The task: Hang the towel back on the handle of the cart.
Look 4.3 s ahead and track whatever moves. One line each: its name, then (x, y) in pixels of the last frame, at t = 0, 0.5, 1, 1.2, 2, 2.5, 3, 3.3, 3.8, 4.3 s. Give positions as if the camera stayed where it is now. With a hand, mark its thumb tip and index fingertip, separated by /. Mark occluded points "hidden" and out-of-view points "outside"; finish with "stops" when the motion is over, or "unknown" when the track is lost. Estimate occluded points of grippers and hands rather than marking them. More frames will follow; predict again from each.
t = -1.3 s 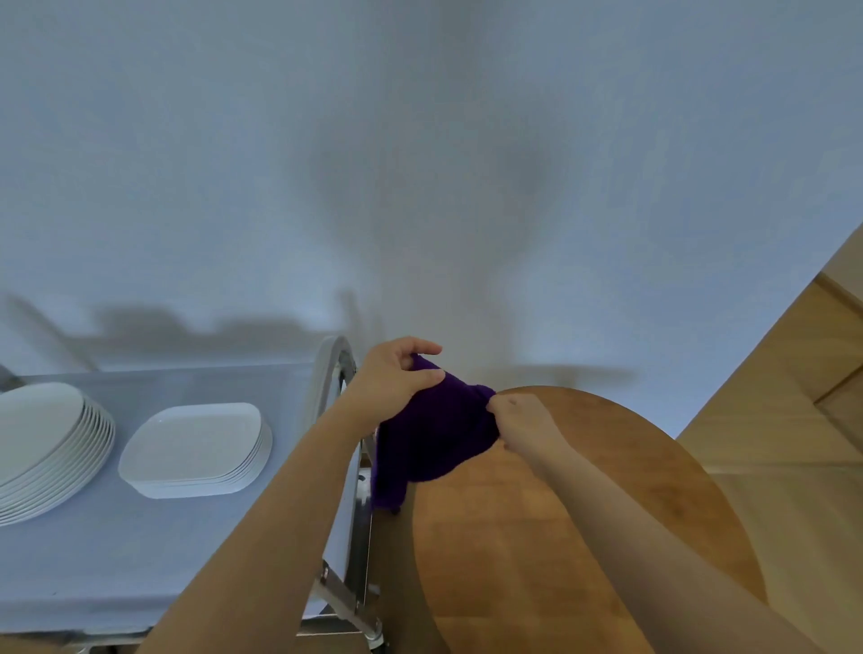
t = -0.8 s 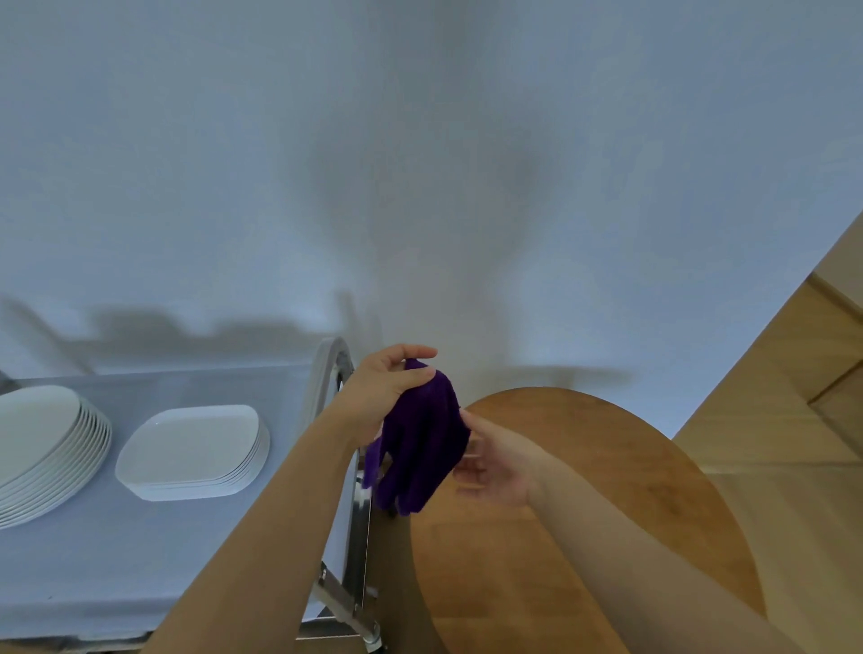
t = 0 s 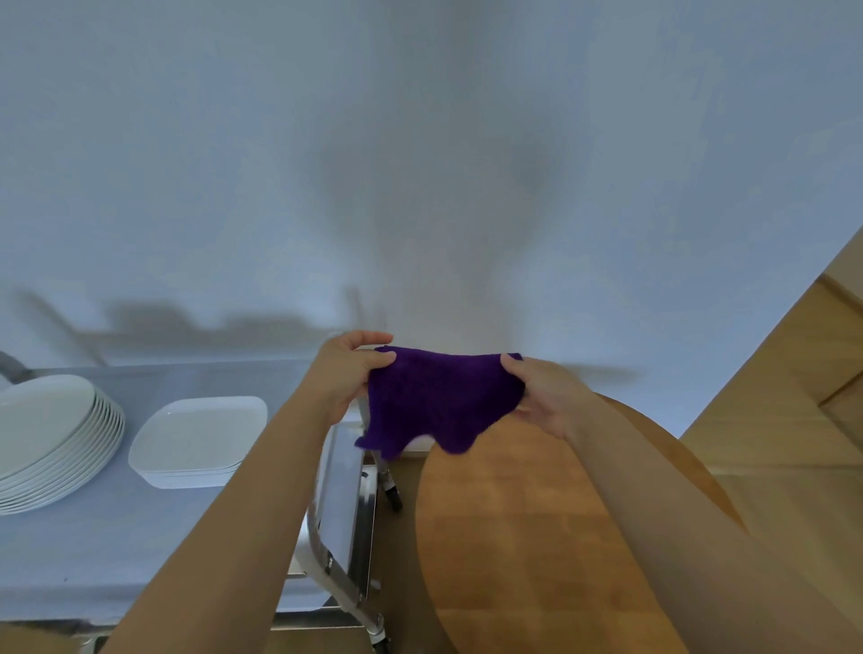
purple towel: (440, 398) (446, 399) (446, 398) (455, 396) (453, 369) (417, 426) (310, 377) (322, 407) (329, 406) (340, 404)
left hand: (393, 358)/(396, 340) (378, 329)/(380, 319) (384, 365)/(397, 329) (389, 354)/(404, 334) (380, 343)/(385, 350) (336, 377)/(339, 380) (292, 348)/(296, 345) (272, 378)/(274, 365) (326, 377)/(332, 402) (322, 392)/(321, 379)
right hand: (495, 360)/(486, 368) (491, 356)/(483, 324) (505, 369)/(490, 344) (516, 358)/(498, 336) (515, 325)/(508, 336) (449, 368)/(447, 378) (266, 411)/(273, 405) (253, 448)/(260, 454) (304, 398)/(335, 397) (353, 403)/(362, 393)

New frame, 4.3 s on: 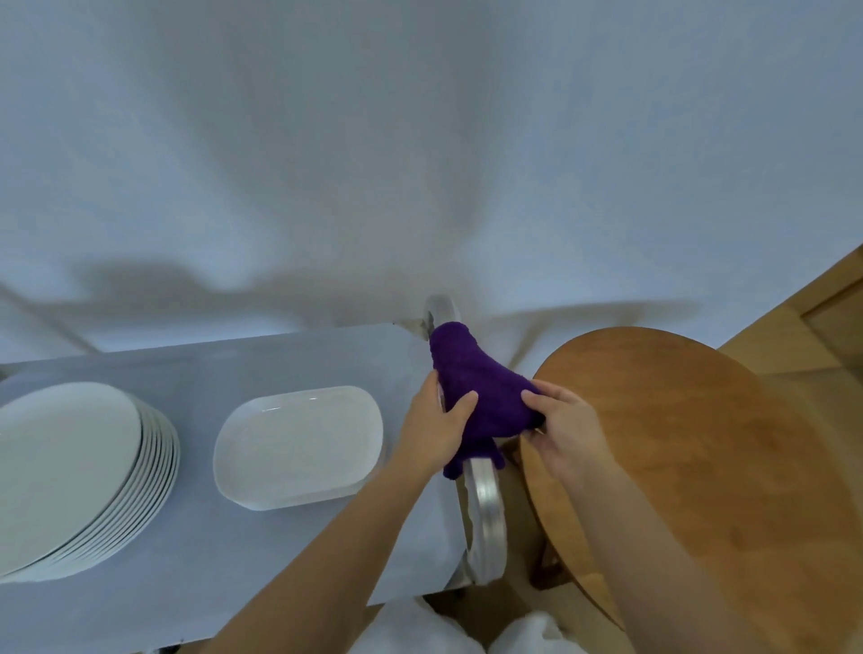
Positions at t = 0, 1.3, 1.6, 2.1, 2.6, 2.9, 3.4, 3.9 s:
left hand: (474, 385)/(450, 362) (284, 461)/(255, 444) (241, 441)/(203, 431) (230, 441)/(227, 428) (237, 444)/(230, 428) (208, 457)/(172, 442) outside outside
right hand: (520, 396)/(523, 382) (390, 469)/(395, 441) (350, 448)/(378, 446) (341, 456)/(356, 444) (351, 459)/(363, 450) (295, 436)/(333, 392) (85, 447)/(168, 408) (128, 436)/(172, 412)

